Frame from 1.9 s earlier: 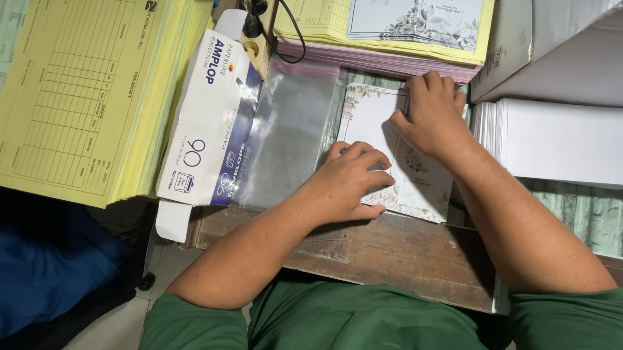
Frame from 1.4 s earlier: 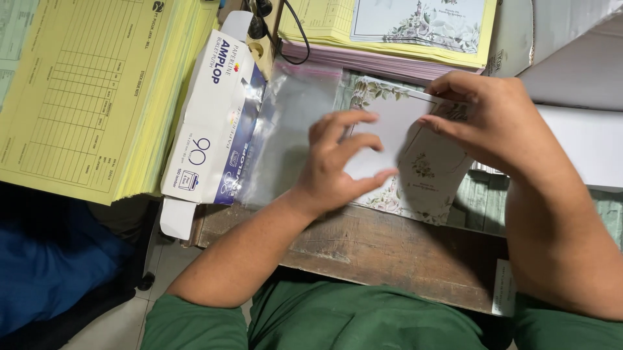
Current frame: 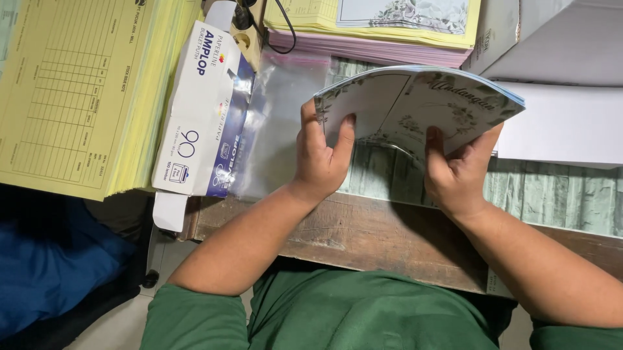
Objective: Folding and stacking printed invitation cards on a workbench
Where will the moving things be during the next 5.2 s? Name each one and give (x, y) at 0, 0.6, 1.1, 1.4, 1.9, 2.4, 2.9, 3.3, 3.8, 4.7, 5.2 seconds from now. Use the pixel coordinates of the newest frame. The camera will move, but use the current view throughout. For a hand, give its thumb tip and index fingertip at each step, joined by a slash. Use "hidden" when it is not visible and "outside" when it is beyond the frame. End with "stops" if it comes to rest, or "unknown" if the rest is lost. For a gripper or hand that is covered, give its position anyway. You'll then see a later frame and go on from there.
stack of floral invitation cards: (409, 109) (411, 102) (410, 102) (414, 104) (397, 111) (387, 124) (394, 124) (391, 122) (410, 102) (418, 100) (419, 96)
left hand: (348, 118)/(336, 101) (353, 129)/(347, 96) (344, 127)/(342, 100) (341, 125)/(340, 100) (346, 122)/(326, 82) (338, 122)/(315, 86) (338, 132)/(321, 90) (336, 134)/(317, 94) (334, 119)/(294, 66) (331, 128)/(335, 100) (329, 130)/(335, 98)
right hand: (428, 129)/(464, 101) (427, 139)/(456, 100) (432, 140)/(456, 101) (431, 142)/(456, 99) (448, 129)/(442, 74) (433, 141)/(421, 105) (437, 137)/(439, 96) (441, 136)/(466, 92) (459, 131)/(510, 62) (460, 138)/(494, 107) (454, 126)/(482, 111)

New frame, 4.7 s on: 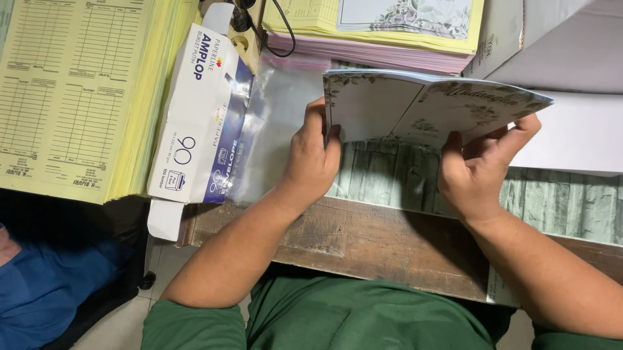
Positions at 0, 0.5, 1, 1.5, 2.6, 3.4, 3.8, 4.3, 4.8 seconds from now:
stack of floral invitation cards: (419, 107) (420, 103) (421, 101) (411, 90) (397, 130) (392, 128) stops
left hand: (330, 134)/(335, 105) (328, 136)/(334, 103) (328, 134)/(336, 108) (331, 127)/(330, 98) (351, 146)/(343, 120) (347, 144)/(339, 122) (351, 147)/(342, 121) (352, 147)/(340, 119) (360, 174)/(347, 126)
right hand: (461, 146)/(497, 116) (455, 133)/(485, 119) (454, 139)/(478, 120) (457, 132)/(470, 110) (417, 163)/(448, 107) (416, 167)/(436, 120) (417, 167)/(435, 120) (413, 174)/(431, 124) (395, 167)/(396, 121)

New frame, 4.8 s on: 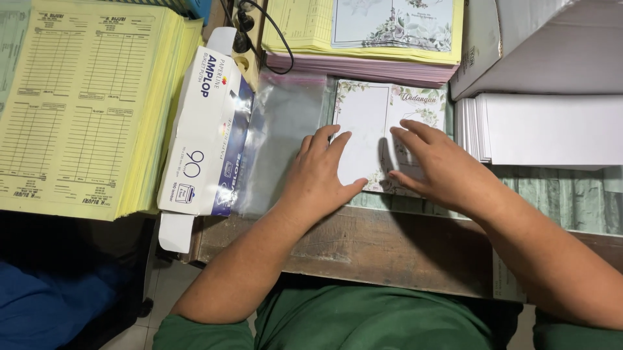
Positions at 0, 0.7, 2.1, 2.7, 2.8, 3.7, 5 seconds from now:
single floral invitation card: hidden hidden (496, 174) (464, 165) (462, 168) (439, 174) (285, 63)
clear plastic sleeve: hidden hidden (385, 161) (375, 143) (371, 150) (411, 158) (283, 189)
left hand: (361, 181)/(346, 136) (372, 195)/(364, 135) (363, 193)/(378, 125) (357, 154)/(337, 138) (364, 159)/(333, 140) (375, 174)/(374, 172) (224, 134)/(185, 114)
right hand: (394, 172)/(392, 129) (453, 147)/(426, 121) (598, 139)/outside (535, 138)/(555, 116) (530, 139)/(550, 116) (507, 149)/(526, 125) (315, 225)/(306, 216)

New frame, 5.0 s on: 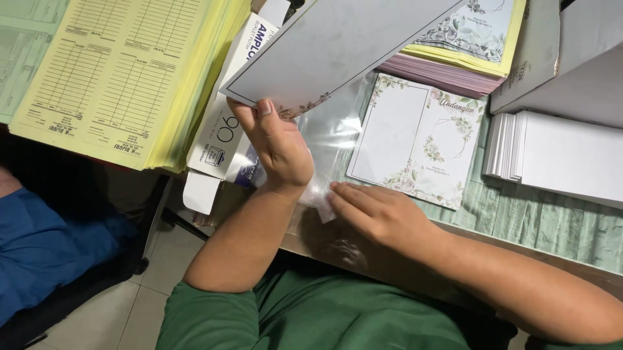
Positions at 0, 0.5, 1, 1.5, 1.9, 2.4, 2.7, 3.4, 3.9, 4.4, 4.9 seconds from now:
single floral invitation card: (341, 41) (319, 51) (301, 48) (374, 74) (412, 118) (436, 118) (428, 119) (419, 116) (407, 120) (420, 127) (426, 131)
clear plastic sleeve: (329, 160) (315, 157) (314, 127) (323, 123) stops
left hand: (267, 102)/(232, 76) (220, 122)/(175, 96) (218, 111)/(189, 82) (298, 99)/(302, 93) (382, 99)/(386, 96) (444, 179)/(426, 82) (436, 156)/(412, 82) (408, 131)/(429, 100) (390, 115)/(398, 92) (385, 109)/(406, 110) (372, 104)/(374, 75)
right hand: (341, 208)/(332, 197) (312, 218)/(309, 218) (284, 204)/(277, 174) (352, 192)/(344, 169) (417, 178)/(467, 87) (425, 185)/(445, 102) (437, 174)/(430, 112) (559, 163)/(444, 104) (407, 216)/(433, 128) (439, 182)/(416, 148) (435, 178)/(417, 145)

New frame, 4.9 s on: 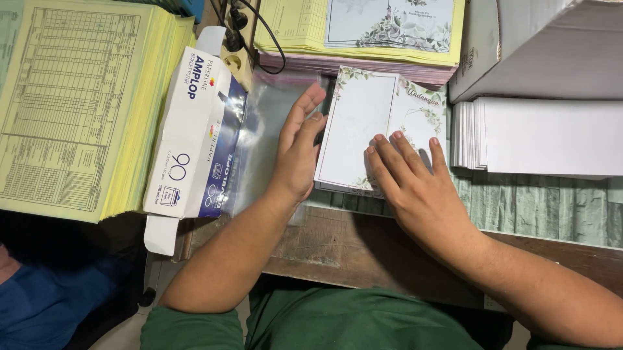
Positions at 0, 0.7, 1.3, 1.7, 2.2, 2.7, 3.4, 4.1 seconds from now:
stack of floral invitation cards: (375, 194) (375, 194) (375, 194) (375, 194) (375, 194) (375, 194) (373, 144) (374, 150)
single floral invitation card: (382, 132) (383, 140) (380, 137) (380, 137) (380, 137) (380, 137) (378, 142) (379, 149)
left hand: (318, 115)/(319, 84) (354, 140)/(358, 117) (363, 160)/(370, 146) (366, 168)/(375, 155) (366, 187)/(374, 153) (368, 199)/(376, 163) (369, 199)/(374, 171) (370, 212)/(381, 182)
right hand: (395, 179)/(372, 149) (382, 204)/(365, 165) (374, 198)/(367, 163) (382, 201)/(372, 168) (370, 183)/(374, 163) (393, 112)/(387, 99) (384, 113)/(384, 87) (377, 114)/(387, 92)

